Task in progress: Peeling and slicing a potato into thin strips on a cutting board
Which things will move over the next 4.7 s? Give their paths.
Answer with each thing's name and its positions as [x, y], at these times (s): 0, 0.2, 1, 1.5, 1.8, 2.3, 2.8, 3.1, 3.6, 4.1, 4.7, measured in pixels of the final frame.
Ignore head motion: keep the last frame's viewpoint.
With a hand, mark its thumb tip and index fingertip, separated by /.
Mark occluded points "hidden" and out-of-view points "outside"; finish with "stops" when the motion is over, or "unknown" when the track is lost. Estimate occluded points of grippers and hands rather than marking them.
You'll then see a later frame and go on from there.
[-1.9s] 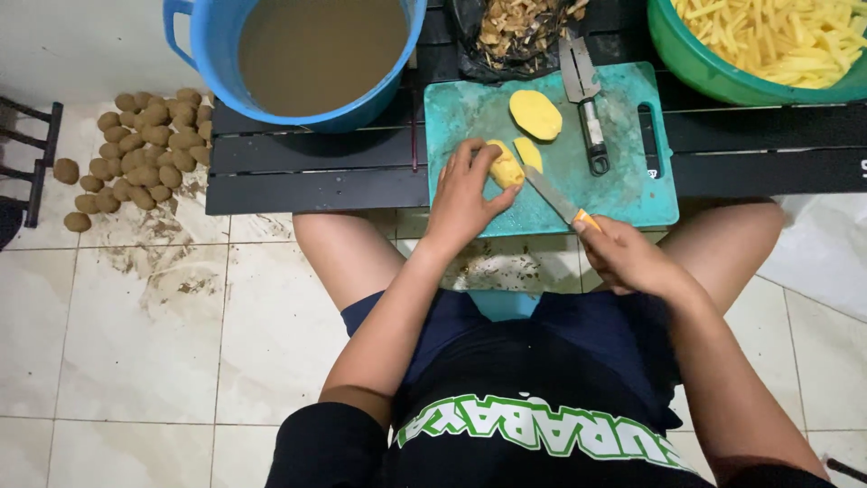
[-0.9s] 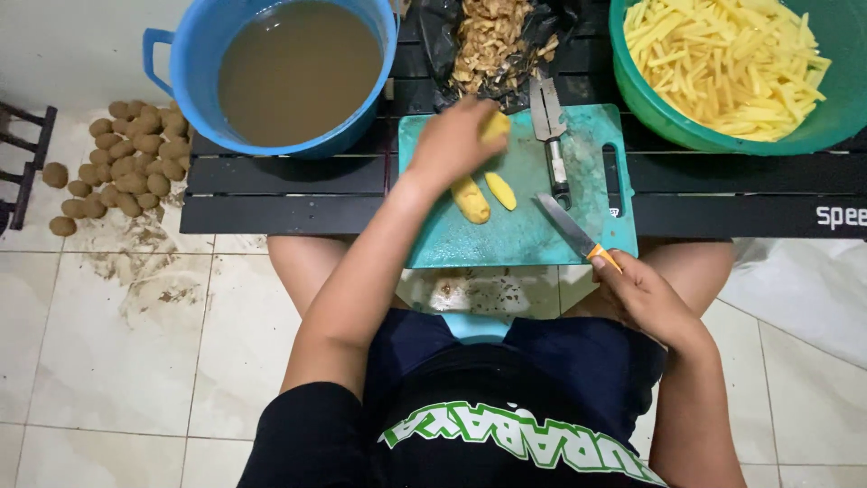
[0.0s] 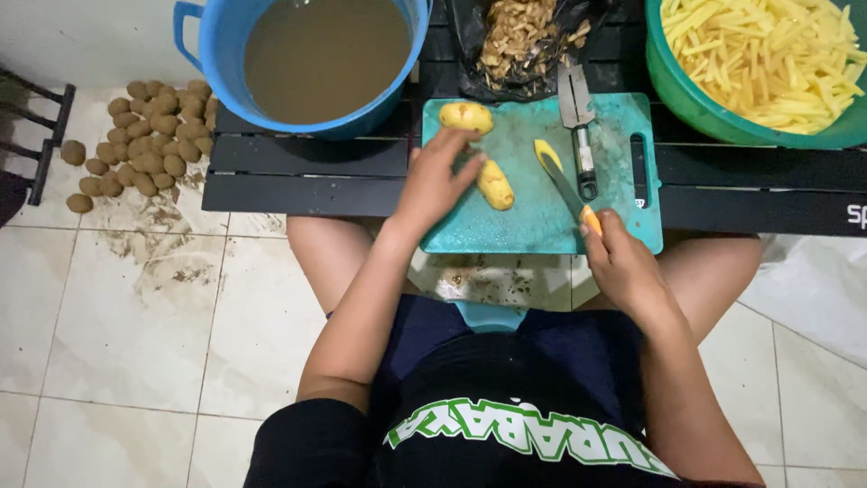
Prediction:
knife with orange handle: [577, 205] [548, 198] [529, 199] [537, 195] [533, 196] [529, 200] [528, 199] [524, 196] [551, 238] [581, 218] [556, 199]
left hand: [481, 164]/[481, 142] [499, 192]/[491, 172] [509, 200]/[492, 176] [509, 201]/[492, 177] [510, 201]/[493, 178] [509, 202]/[492, 178] [512, 211]/[492, 175] stops
right hand: [581, 233]/[587, 232] [554, 232]/[556, 217] [542, 225]/[543, 217] [548, 222]/[551, 221] [545, 223]/[549, 223] [539, 229]/[549, 233] [535, 223]/[548, 222] [532, 221]/[543, 228] [562, 270]/[574, 273] [593, 240]/[591, 259] [566, 222]/[575, 228]

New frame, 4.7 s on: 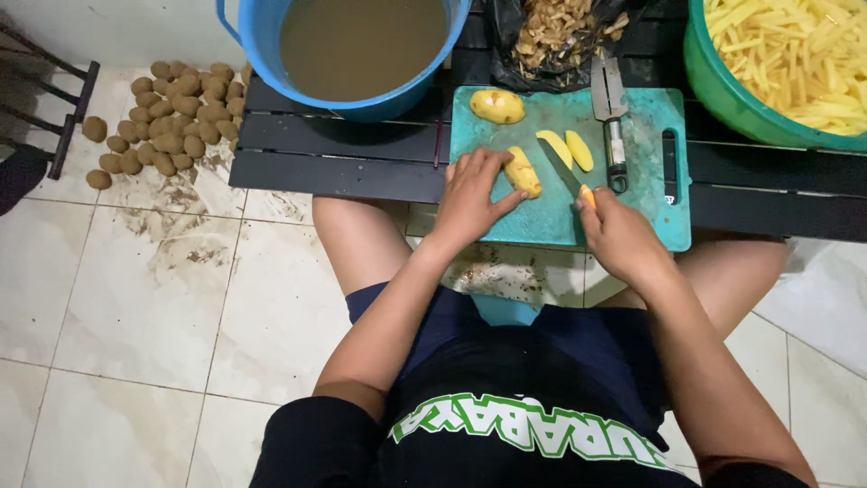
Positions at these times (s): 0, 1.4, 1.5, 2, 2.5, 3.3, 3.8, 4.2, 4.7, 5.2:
knife with orange handle: [574, 186] [549, 189] [548, 190] [544, 193] [542, 191] [550, 203] [583, 239] [579, 223] [579, 208] [574, 201]
left hand: [525, 198]/[512, 161] [526, 195]/[512, 164] [526, 197]/[511, 164] [528, 201]/[509, 166] [526, 201]/[512, 166] [526, 199]/[512, 168] [519, 189]/[509, 154] [514, 179]/[509, 140] [509, 175]/[526, 144] [514, 190]/[505, 171]
right hand: [583, 209]/[592, 216] [558, 217]/[571, 219] [557, 217]/[570, 223] [554, 216]/[568, 223] [549, 209]/[563, 221] [561, 227]/[574, 237] [594, 265]/[596, 283] [581, 248]/[594, 255] [577, 234]/[585, 239] [580, 221]/[585, 224]

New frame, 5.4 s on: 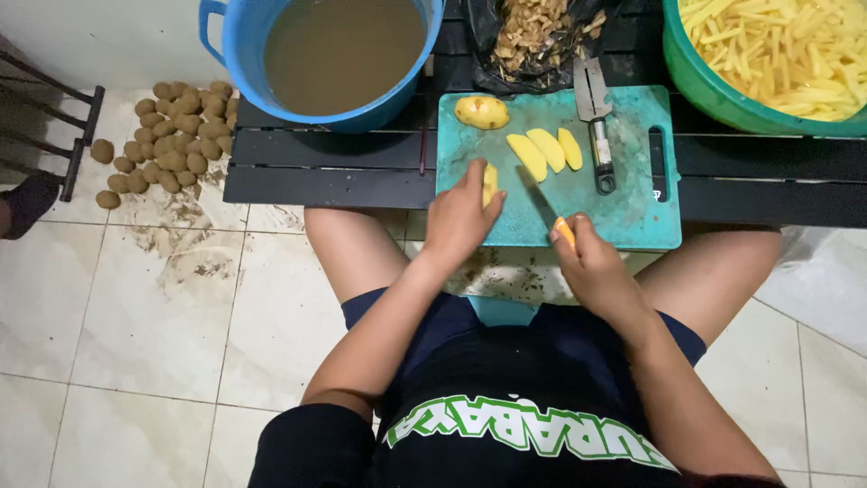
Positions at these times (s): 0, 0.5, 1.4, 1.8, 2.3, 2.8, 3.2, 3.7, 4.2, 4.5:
knife with orange handle: [550, 216] [539, 204] [533, 205] [532, 204] [531, 209] [530, 208] [538, 222] [557, 235] [561, 220] [555, 204]
long peeled potato piece: [489, 183] [504, 188] stops
left hand: [501, 198]/[483, 167] [500, 209]/[494, 185] [512, 211]/[504, 185] [512, 210]/[503, 186] [505, 205]/[502, 187] [516, 219]/[501, 190] [516, 216]/[499, 188] [516, 216]/[498, 187] [517, 215]/[499, 182] [500, 206]/[497, 187]
right hand: [552, 238]/[558, 236] [547, 227]/[549, 220] [543, 223]/[547, 218] [543, 224]/[548, 219] [535, 231]/[545, 239] [534, 232]/[546, 241] [542, 246]/[554, 255] [573, 252]/[583, 281] [568, 240]/[580, 256] [556, 229]/[566, 239]

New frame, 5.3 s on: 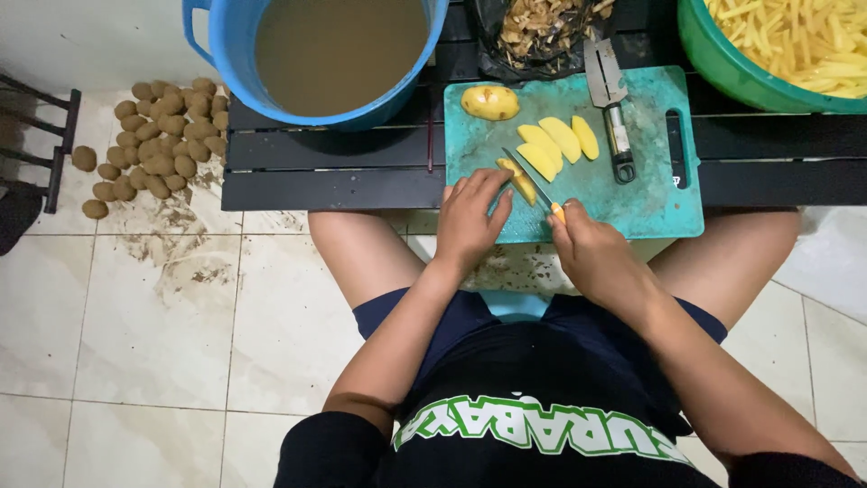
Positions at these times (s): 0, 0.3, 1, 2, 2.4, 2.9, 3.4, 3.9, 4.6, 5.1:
knife with orange handle: [543, 197] [543, 197] [551, 192] [544, 194] [542, 197] [543, 198] [540, 197] [551, 214] [579, 207] [607, 192]
flat potato slice: hidden hidden hidden hidden hidden hidden hidden hidden [534, 150] [557, 137]
left hand: [510, 193]/[512, 175] [510, 195]/[511, 175] [510, 193]/[512, 175] [511, 193]/[514, 176] [508, 195]/[510, 174] [501, 194]/[495, 172] [513, 201]/[522, 179] [514, 198]/[526, 188] [508, 196]/[517, 185] [503, 193]/[510, 174]
right hand: [552, 225]/[565, 219] [550, 224]/[564, 220] [556, 217]/[571, 221] [551, 217]/[563, 222] [548, 222]/[559, 222] [550, 223]/[561, 222] [549, 222]/[562, 228] [560, 241]/[575, 246] [586, 229]/[601, 251] [618, 213]/[619, 237]

